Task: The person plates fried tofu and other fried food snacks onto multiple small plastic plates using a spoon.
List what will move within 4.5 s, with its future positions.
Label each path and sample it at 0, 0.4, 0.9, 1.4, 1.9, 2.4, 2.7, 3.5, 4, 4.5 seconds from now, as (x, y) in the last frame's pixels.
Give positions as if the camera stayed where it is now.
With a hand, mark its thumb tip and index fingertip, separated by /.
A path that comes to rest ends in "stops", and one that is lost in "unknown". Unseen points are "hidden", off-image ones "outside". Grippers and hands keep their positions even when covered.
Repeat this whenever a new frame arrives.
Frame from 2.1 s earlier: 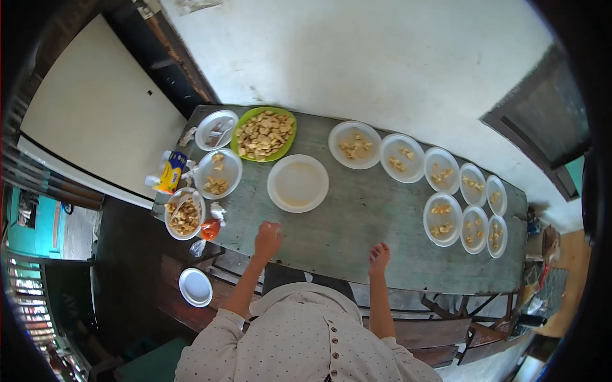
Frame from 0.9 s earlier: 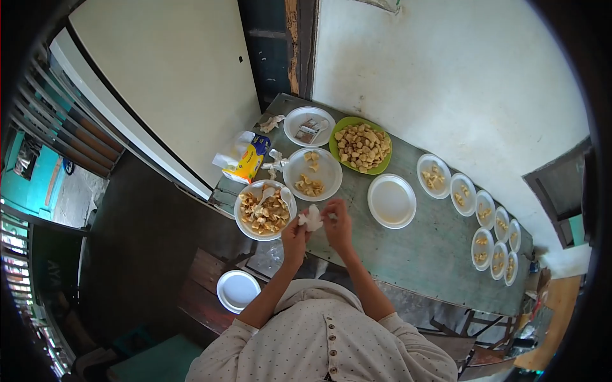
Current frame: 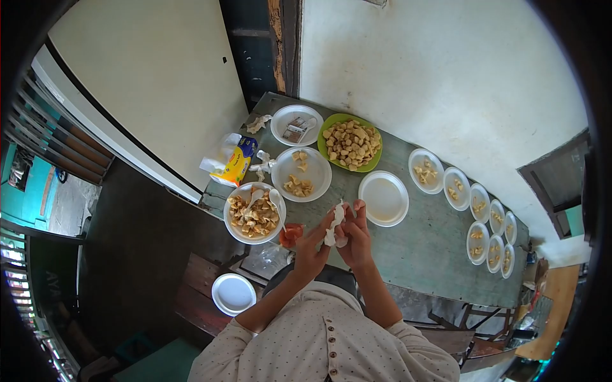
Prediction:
crumpled white tissue: (336, 227) (345, 226) (314, 205) (360, 213) (413, 233) (417, 229) (409, 221) (391, 223) (381, 231) (381, 232)
empty white plastic plate: (383, 199) (383, 199) (383, 199) (383, 199) (383, 199) (383, 199) (383, 199) (382, 202) (381, 214) (381, 215)
left hand: (329, 238)/(333, 212) (332, 234)/(346, 220) (305, 210)/(311, 199) (351, 217)/(351, 214) (400, 234)/(393, 245) (400, 232)/(405, 242) (394, 215)/(400, 233) (362, 211)/(363, 213) (363, 227)/(364, 228) (362, 228)/(364, 229)
right hand: (342, 227)/(354, 206) (348, 224)/(360, 200) (363, 216)/(366, 199) (363, 227)/(358, 213) (406, 241)/(408, 223) (421, 230)/(427, 217) (406, 227)/(406, 215) (383, 227)/(384, 220) (372, 234)/(374, 228) (372, 234)/(373, 230)

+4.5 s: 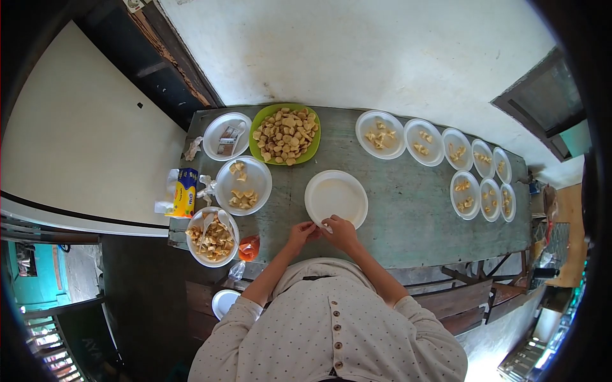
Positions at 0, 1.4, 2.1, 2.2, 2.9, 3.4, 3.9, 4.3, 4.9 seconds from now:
crumpled white tissue: (327, 228) (325, 229) (324, 230) (324, 230) (325, 231) (324, 238) (357, 214) (357, 212) (357, 217)
empty white plastic plate: (337, 201) (336, 202) (337, 203) (337, 204) (338, 208) (333, 211) (338, 220) (342, 224) (343, 222)
left hand: (314, 224)/(318, 223) (313, 225)/(317, 225) (313, 226)/(315, 224) (313, 226)/(316, 224) (309, 225)/(311, 225) (301, 217)/(299, 217) (313, 229)/(310, 228) (318, 233)/(318, 241) (318, 232)/(314, 238)
right hand: (323, 230)/(324, 224) (322, 230)/(324, 226) (321, 231)/(325, 226) (321, 231)/(325, 227) (320, 232)/(326, 229) (320, 242)/(323, 234) (357, 227)/(357, 213) (358, 218)/(356, 209) (359, 221)/(356, 213)

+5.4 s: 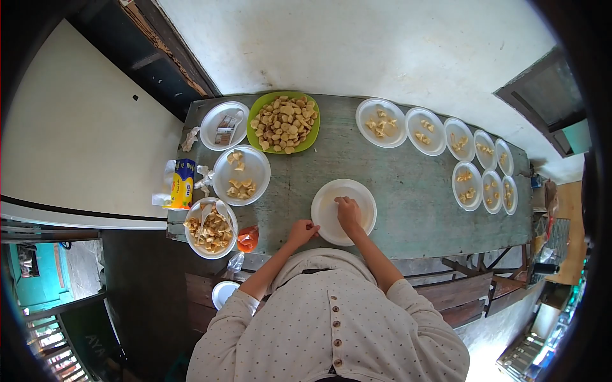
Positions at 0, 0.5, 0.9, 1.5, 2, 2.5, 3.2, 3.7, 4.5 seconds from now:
crumpled white tissue: (338, 202) (350, 209) (358, 198) (351, 189) (343, 188) (323, 199) (344, 193) (342, 200) (347, 191)
right hand: (341, 206)/(337, 201) (349, 208)/(346, 204) (361, 200)/(357, 196) (352, 192)/(351, 185) (347, 189)/(342, 183) (327, 203)/(322, 198) (346, 196)/(343, 189) (340, 204)/(342, 194) (347, 191)/(346, 186)

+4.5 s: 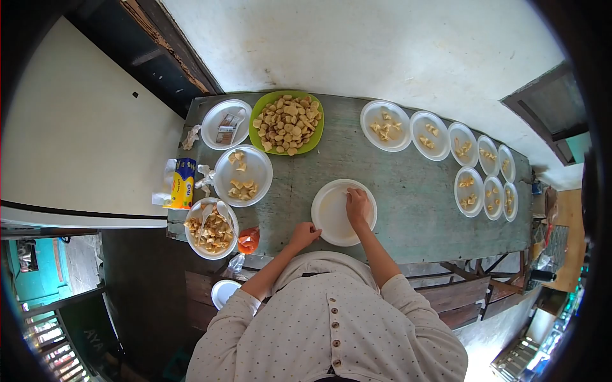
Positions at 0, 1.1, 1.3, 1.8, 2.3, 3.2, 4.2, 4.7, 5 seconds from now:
crumpled white tissue: (349, 195) (349, 216) (367, 200) (362, 200) (365, 207) (349, 201) (345, 217) (321, 212) (327, 227)
empty white plastic plate: (344, 212) (348, 225) (348, 225) (347, 225) (347, 225) (349, 221) (337, 222) (344, 201) (340, 206)
right hand: (349, 195)/(349, 189) (351, 218)/(344, 212) (366, 205)/(364, 197) (364, 206)/(360, 198) (366, 213)/(364, 206) (351, 206)/(349, 197) (345, 220)/(341, 213) (325, 215)/(321, 207) (331, 230)/(323, 225)

